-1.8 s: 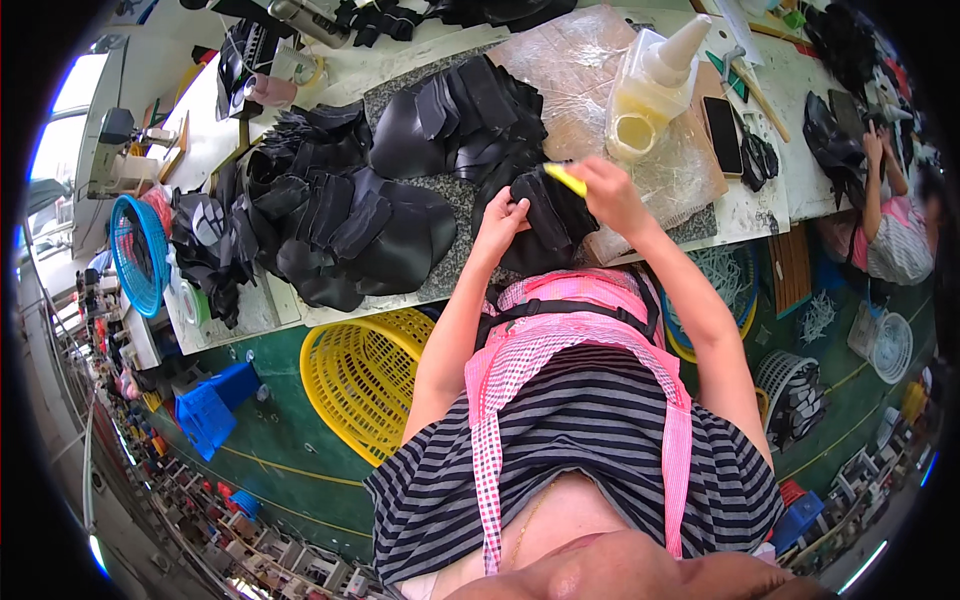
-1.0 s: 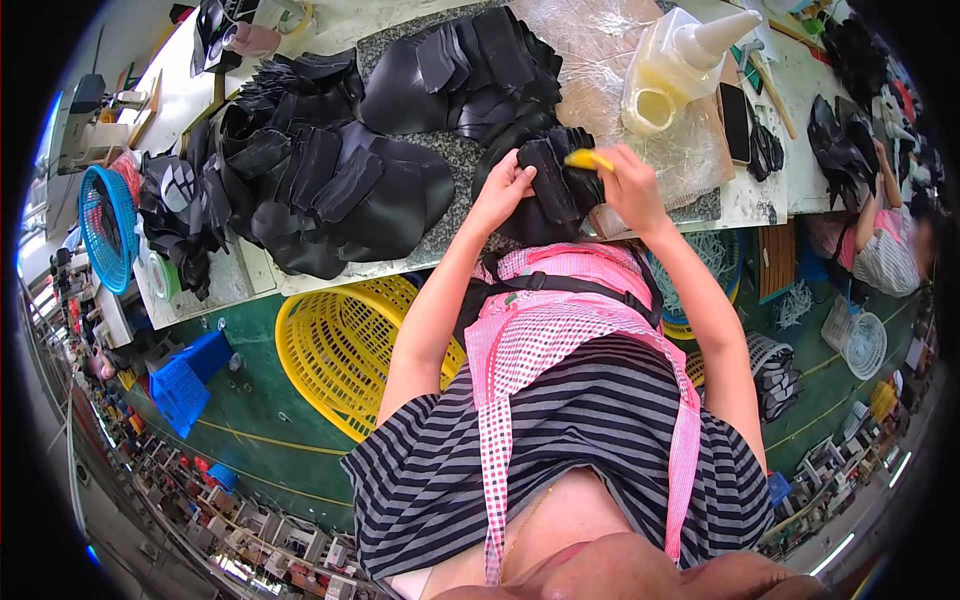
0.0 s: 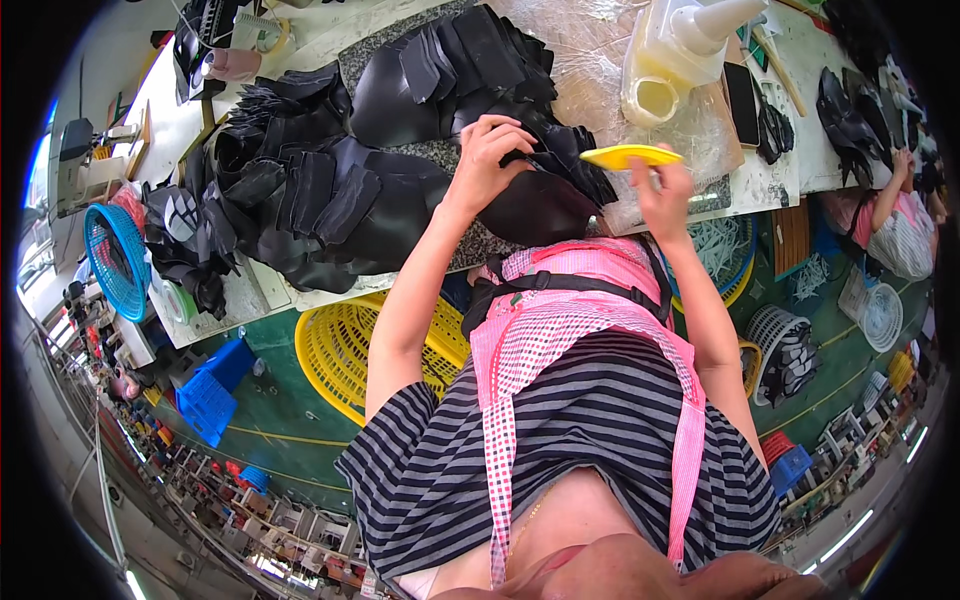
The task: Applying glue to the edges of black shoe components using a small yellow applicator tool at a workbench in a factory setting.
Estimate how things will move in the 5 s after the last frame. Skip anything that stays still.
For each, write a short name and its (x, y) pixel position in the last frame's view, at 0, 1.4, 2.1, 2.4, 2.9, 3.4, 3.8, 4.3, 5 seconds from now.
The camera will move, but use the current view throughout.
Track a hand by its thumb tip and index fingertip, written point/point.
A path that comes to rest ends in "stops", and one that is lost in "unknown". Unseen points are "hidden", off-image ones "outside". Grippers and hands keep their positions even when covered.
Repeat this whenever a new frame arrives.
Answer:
yellow glue applicator: (630, 156) (657, 151) (655, 202) (648, 198) (672, 120) (610, 159) (637, 196) (666, 221) (637, 133)
left hand: (527, 168)/(527, 152) (520, 167)/(515, 155) (521, 167)/(517, 155) (520, 167)/(519, 156) (544, 164)/(538, 146) (517, 171)/(535, 160) (516, 168)/(531, 162) (525, 163)/(522, 152) (546, 163)/(528, 136)
right hand: (636, 155)/(635, 151) (661, 152)/(660, 147) (661, 209)/(653, 198) (649, 199)/(646, 194) (675, 123)/(675, 121) (619, 159)/(620, 155) (644, 197)/(638, 191) (673, 221)/(669, 215) (638, 137)/(638, 133)

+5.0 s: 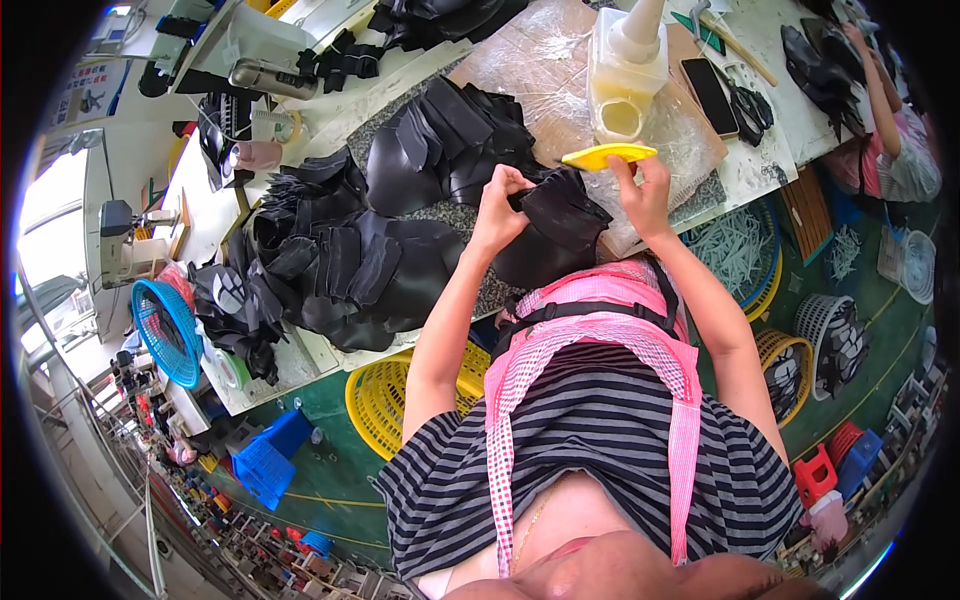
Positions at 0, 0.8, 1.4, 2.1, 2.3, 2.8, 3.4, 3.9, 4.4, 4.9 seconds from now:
yellow glue applicator: (609, 154) (648, 136) (585, 158) (592, 156) (628, 228) (669, 199) (627, 175) (628, 165) (604, 210) (641, 239)
left hand: (541, 203)/(519, 182) (531, 216)/(511, 202) (531, 215)/(516, 201) (529, 215)/(528, 200) (530, 213)/(525, 200) (530, 214)/(532, 195) (517, 231)/(529, 215) (520, 240)/(529, 222) (512, 244)/(528, 221) (497, 244)/(511, 226)
right hand: (611, 157)/(611, 154) (660, 140)/(658, 136) (595, 163)/(594, 160) (602, 166)/(600, 156) (637, 231)/(634, 224) (672, 202)/(673, 199) (630, 179)/(632, 176) (629, 175)/(631, 170) (618, 211)/(607, 205) (646, 243)/(641, 237)

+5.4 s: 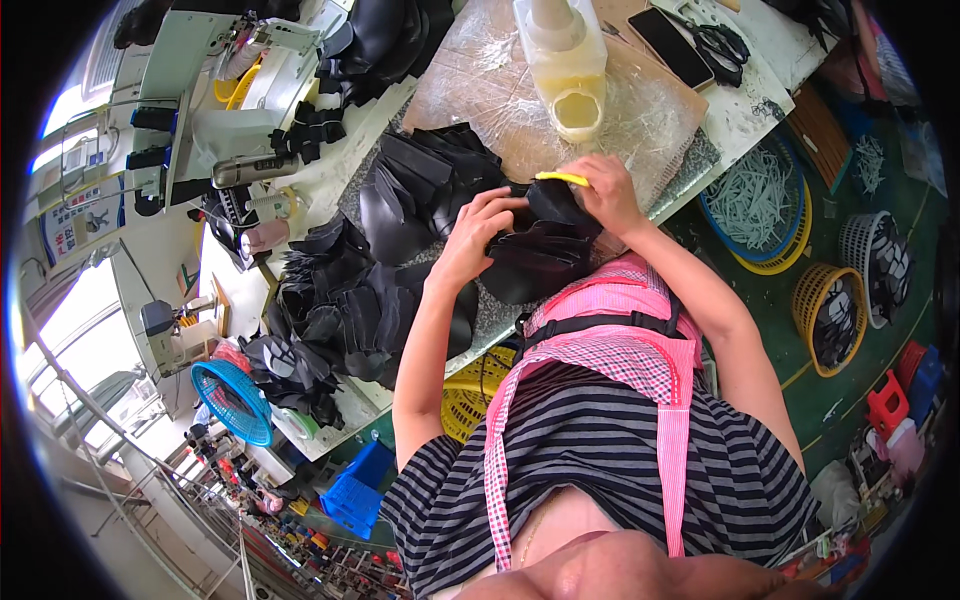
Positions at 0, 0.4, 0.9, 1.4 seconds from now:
yellow glue applicator: (562, 177) (627, 144) (579, 163) (606, 217)
left hand: (494, 258)/(509, 234) (492, 244)/(512, 215) (482, 270)/(508, 248) (479, 254)/(510, 234)
right hand: (575, 180)/(569, 173) (633, 150)/(631, 144) (593, 171)/(588, 165) (618, 218)/(615, 213)

